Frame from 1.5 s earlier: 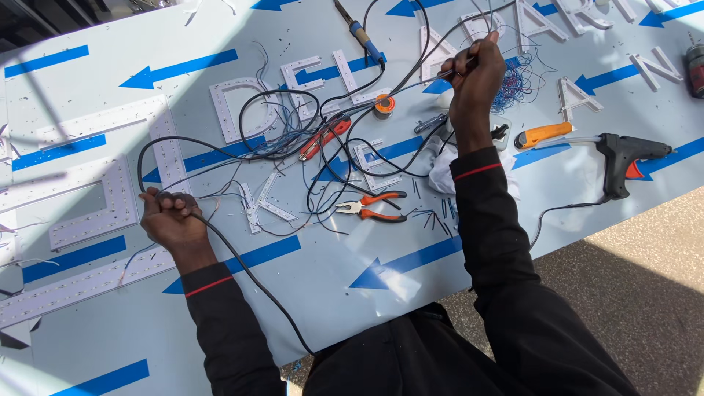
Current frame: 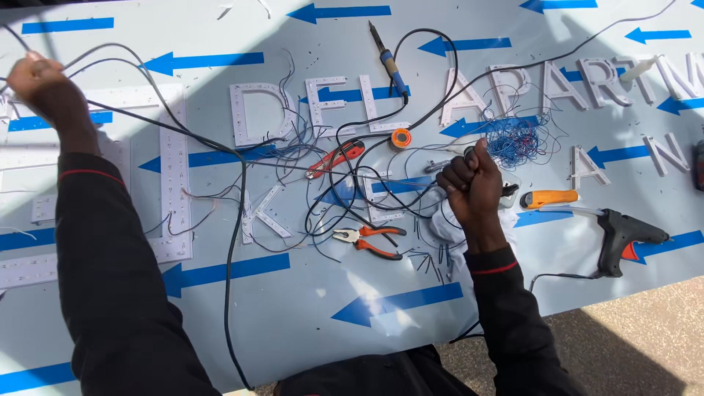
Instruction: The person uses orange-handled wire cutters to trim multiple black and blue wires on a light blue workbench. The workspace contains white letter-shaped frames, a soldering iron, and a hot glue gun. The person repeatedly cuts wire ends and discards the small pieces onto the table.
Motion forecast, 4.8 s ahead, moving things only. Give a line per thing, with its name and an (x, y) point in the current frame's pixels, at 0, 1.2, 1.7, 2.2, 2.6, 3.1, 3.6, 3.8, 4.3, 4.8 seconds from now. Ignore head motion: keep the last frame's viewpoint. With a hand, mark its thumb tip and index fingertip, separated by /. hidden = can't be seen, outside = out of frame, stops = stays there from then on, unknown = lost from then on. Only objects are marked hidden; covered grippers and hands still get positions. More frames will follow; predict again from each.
orange-handled wire cutters: (365, 238) (365, 238) (365, 238) (365, 238) (365, 238) (365, 238) (361, 241) (364, 241) (343, 241) (316, 235)
long black cable: hidden (169, 136) (166, 135) (82, 104) (144, 117) (158, 139) (165, 132) (163, 132) (161, 140) (159, 141)
right hand: (476, 146)/(468, 176) (288, 224)/(290, 228) (268, 109)/(257, 152) (440, 165)/(438, 200) (409, 93)/(398, 131) (473, 70)/(447, 100) (367, 258)/(363, 233) (373, 252)/(367, 232) (339, 259)/(332, 226) (322, 257)/(314, 224)

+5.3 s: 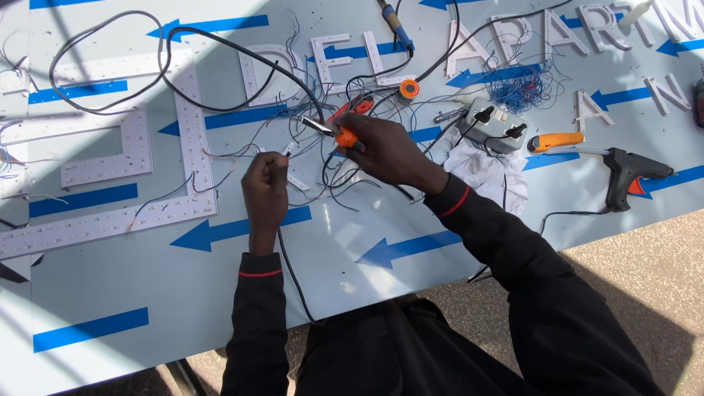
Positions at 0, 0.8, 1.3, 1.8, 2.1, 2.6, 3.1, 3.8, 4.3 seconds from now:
orange-handled wire cutters: (340, 134) (259, 103) (342, 158) (473, 36) (329, 185) (441, 156) (406, 147) (393, 105) (364, 142)
thin blue and brown wire pair: hidden hidden (319, 185) (325, 136) (315, 206) (298, 138) (269, 158) (322, 203) (315, 196)
left hand: (279, 162)/(286, 166) (251, 172)/(259, 167) (303, 184)/(309, 192) (237, 188)/(240, 181) (312, 155)/(345, 159) (117, 76)/(142, 82) (76, 70)/(103, 79) (310, 197)/(317, 217) (289, 177)/(309, 176)
right hand: (342, 160)/(335, 138) (286, 122)/(276, 120) (345, 165)/(327, 156) (478, 16)/(456, 12) (335, 189)/(325, 192) (437, 165)/(418, 159) (401, 161)/(395, 153) (386, 118)/(371, 109) (367, 157)/(348, 152)

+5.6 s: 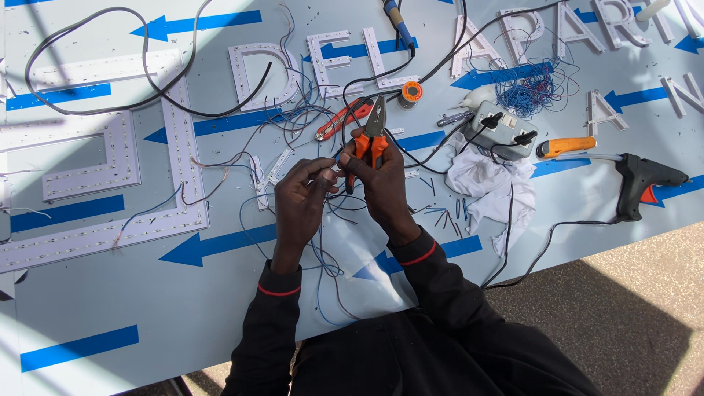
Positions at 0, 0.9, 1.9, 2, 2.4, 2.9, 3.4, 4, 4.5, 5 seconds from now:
orange-handled wire cutters: (371, 140) (372, 157) (407, 109) (407, 107) (417, 95) (418, 109) (345, 156) (335, 170) (333, 165) (336, 163)
thin blue and brown wire pair: (321, 225) (322, 234) (320, 213) (320, 211) (324, 210) (319, 213) (323, 210) (321, 222) stops
left hand: (326, 177)/(334, 166) (320, 190)/(330, 182) (308, 189)/(309, 186) (310, 191)/(313, 186) (317, 196)/(322, 192) (293, 157)/(298, 151) (324, 147)/(328, 136) (324, 169)/(306, 137) (324, 163)/(330, 167) (327, 156)/(336, 168)
right hand: (343, 162)/(350, 141) (342, 183)/(351, 156) (381, 128)/(391, 105) (384, 125)/(392, 104) (391, 112)/(401, 92) (421, 110)/(404, 105) (347, 182)/(337, 153) (338, 191)/(328, 165) (337, 185)/(329, 165) (322, 177)/(325, 167)

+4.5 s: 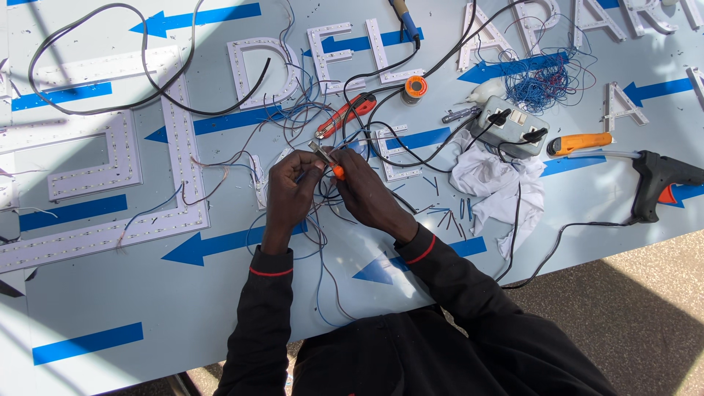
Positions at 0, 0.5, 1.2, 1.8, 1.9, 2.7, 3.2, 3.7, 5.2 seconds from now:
orange-handled wire cutters: (330, 164) (333, 161) (339, 117) (333, 138) (334, 136) (357, 73) (311, 142) (307, 138) (316, 124)
thin blue and brown wire pair: (318, 220) (315, 220) (312, 218) (315, 213) (315, 214) (309, 208) stops
left hand: (320, 163)/(327, 166) (322, 156)/(331, 169) (299, 154)/(310, 157) (312, 165)/(305, 132) (312, 165)/(309, 134) (288, 170)/(299, 167) (280, 142)/(276, 115) (293, 140)/(287, 133) (294, 146)/(300, 158)
right hand: (335, 184)/(327, 163) (320, 176)/(322, 165) (359, 132)/(338, 106) (318, 163)/(317, 147) (318, 162)/(317, 146) (340, 81)/(339, 72) (316, 165)/(304, 137) (302, 160)/(295, 143) (300, 154)/(298, 138)

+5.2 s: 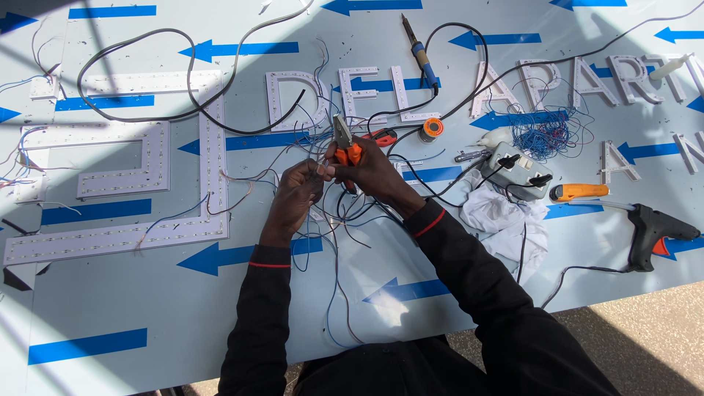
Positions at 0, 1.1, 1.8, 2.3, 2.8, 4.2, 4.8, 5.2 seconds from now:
orange-handled wire cutters: (347, 151) (407, 131) (344, 172) (335, 158) (334, 151) (397, 106) (440, 99) (375, 174)
thin blue and brown wire pair: (328, 225) (336, 225) (335, 232) (325, 227) (344, 207) (318, 220) (342, 208) (345, 227)
left hand: (324, 168)/(328, 180) (310, 169)/(321, 158) (330, 170)/(320, 139) (325, 150)/(326, 168) (324, 138)/(331, 152) (330, 182)/(344, 188) (340, 184)/(352, 185) (337, 158)/(327, 133)
right hand: (328, 176)/(327, 161) (394, 137)/(392, 122) (349, 205)/(335, 175) (331, 181)/(326, 166) (329, 167)/(330, 150) (382, 124)/(385, 104) (424, 109)/(430, 93) (380, 196)/(372, 172)

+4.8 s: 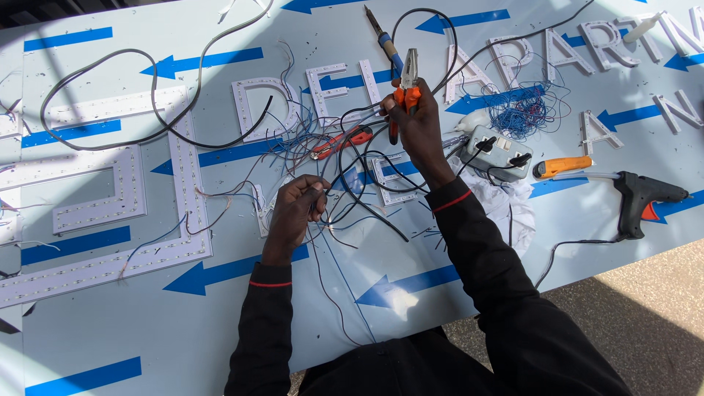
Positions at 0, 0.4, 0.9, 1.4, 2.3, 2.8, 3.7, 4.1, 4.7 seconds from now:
orange-handled wire cutters: (406, 92) (351, 176) (334, 180) (331, 171) (319, 139) (331, 156) (385, 79) (389, 105) (332, 164)
thin blue and brown wire pair: (322, 215) (326, 233) (315, 240) (317, 241) (283, 245) (291, 241) (307, 247) (316, 239) (317, 236)
left hand: (318, 191)/(330, 190) (308, 166)/(296, 141) (321, 180)/(295, 132) (315, 183)/(323, 184) (253, 170)/(268, 177) (269, 169)/(284, 175) (303, 204)/(321, 200) (301, 190)/(309, 184) (312, 162)/(297, 129)
right hand: (391, 105)/(395, 88) (360, 198)/(348, 174) (340, 204)/(327, 180) (326, 196)/(322, 172) (332, 162)/(321, 142) (326, 171)/(322, 172) (359, 90)/(372, 75) (378, 94)/(381, 92) (332, 186)/(326, 163)

